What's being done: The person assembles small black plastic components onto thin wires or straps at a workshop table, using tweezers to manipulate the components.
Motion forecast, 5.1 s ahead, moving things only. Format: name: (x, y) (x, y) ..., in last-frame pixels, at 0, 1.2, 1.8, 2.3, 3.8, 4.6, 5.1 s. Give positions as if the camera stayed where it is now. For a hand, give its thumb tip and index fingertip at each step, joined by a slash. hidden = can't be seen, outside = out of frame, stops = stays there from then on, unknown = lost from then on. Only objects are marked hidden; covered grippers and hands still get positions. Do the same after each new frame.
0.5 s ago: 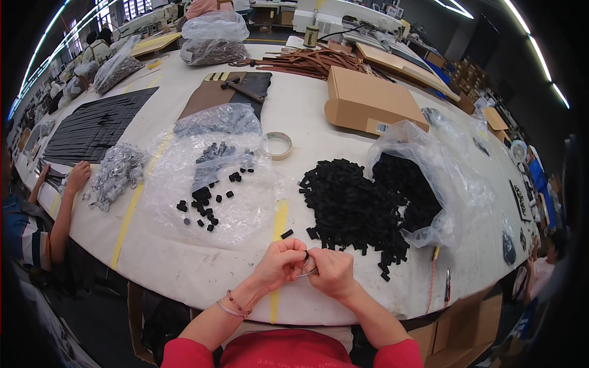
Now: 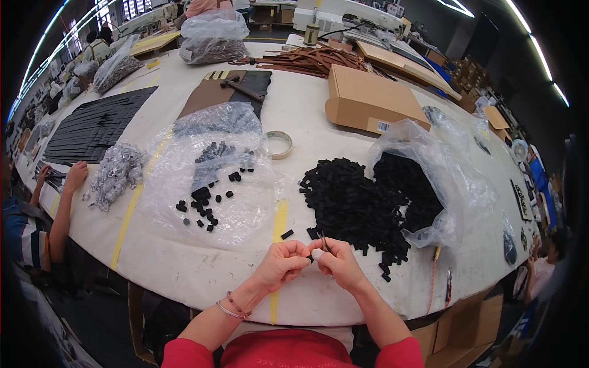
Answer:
small metal snips / tweezers: (325, 245) (315, 250) (312, 262) (313, 256) (315, 263) (381, 218) (354, 249)
left hand: (306, 260)/(305, 258) (299, 255)/(305, 250) (296, 256)/(301, 253) (302, 254)/(305, 251) (299, 253)/(306, 264) (289, 231)/(300, 234) (322, 250)/(328, 243)
right hand: (317, 253)/(314, 251) (315, 254)/(316, 255) (315, 263)/(307, 265) (315, 261)/(314, 258) (317, 263)/(319, 259) (366, 220)/(366, 221) (340, 247)/(339, 243)

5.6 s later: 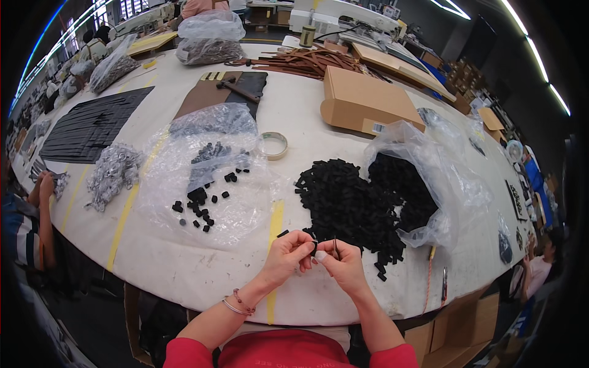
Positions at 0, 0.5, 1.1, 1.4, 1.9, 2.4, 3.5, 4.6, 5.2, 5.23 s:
small metal snips / tweezers: (336, 251) (333, 246) (326, 255) (320, 267) (329, 254) (322, 249) (313, 253) (319, 243) (309, 257) (309, 258)
small black loop: (314, 248) (313, 248) (316, 247) (313, 254) (317, 263) hidden (304, 248) hidden (299, 254) (299, 255)
left hand: (311, 244)/(312, 246) (310, 244)/(311, 246) (312, 247)/(308, 251) (311, 249)/(310, 253) (314, 261)/(314, 261) (309, 253)/(307, 255) (299, 249)/(306, 245) (307, 246)/(302, 249) (291, 241)/(303, 258) (290, 242)/(302, 259)

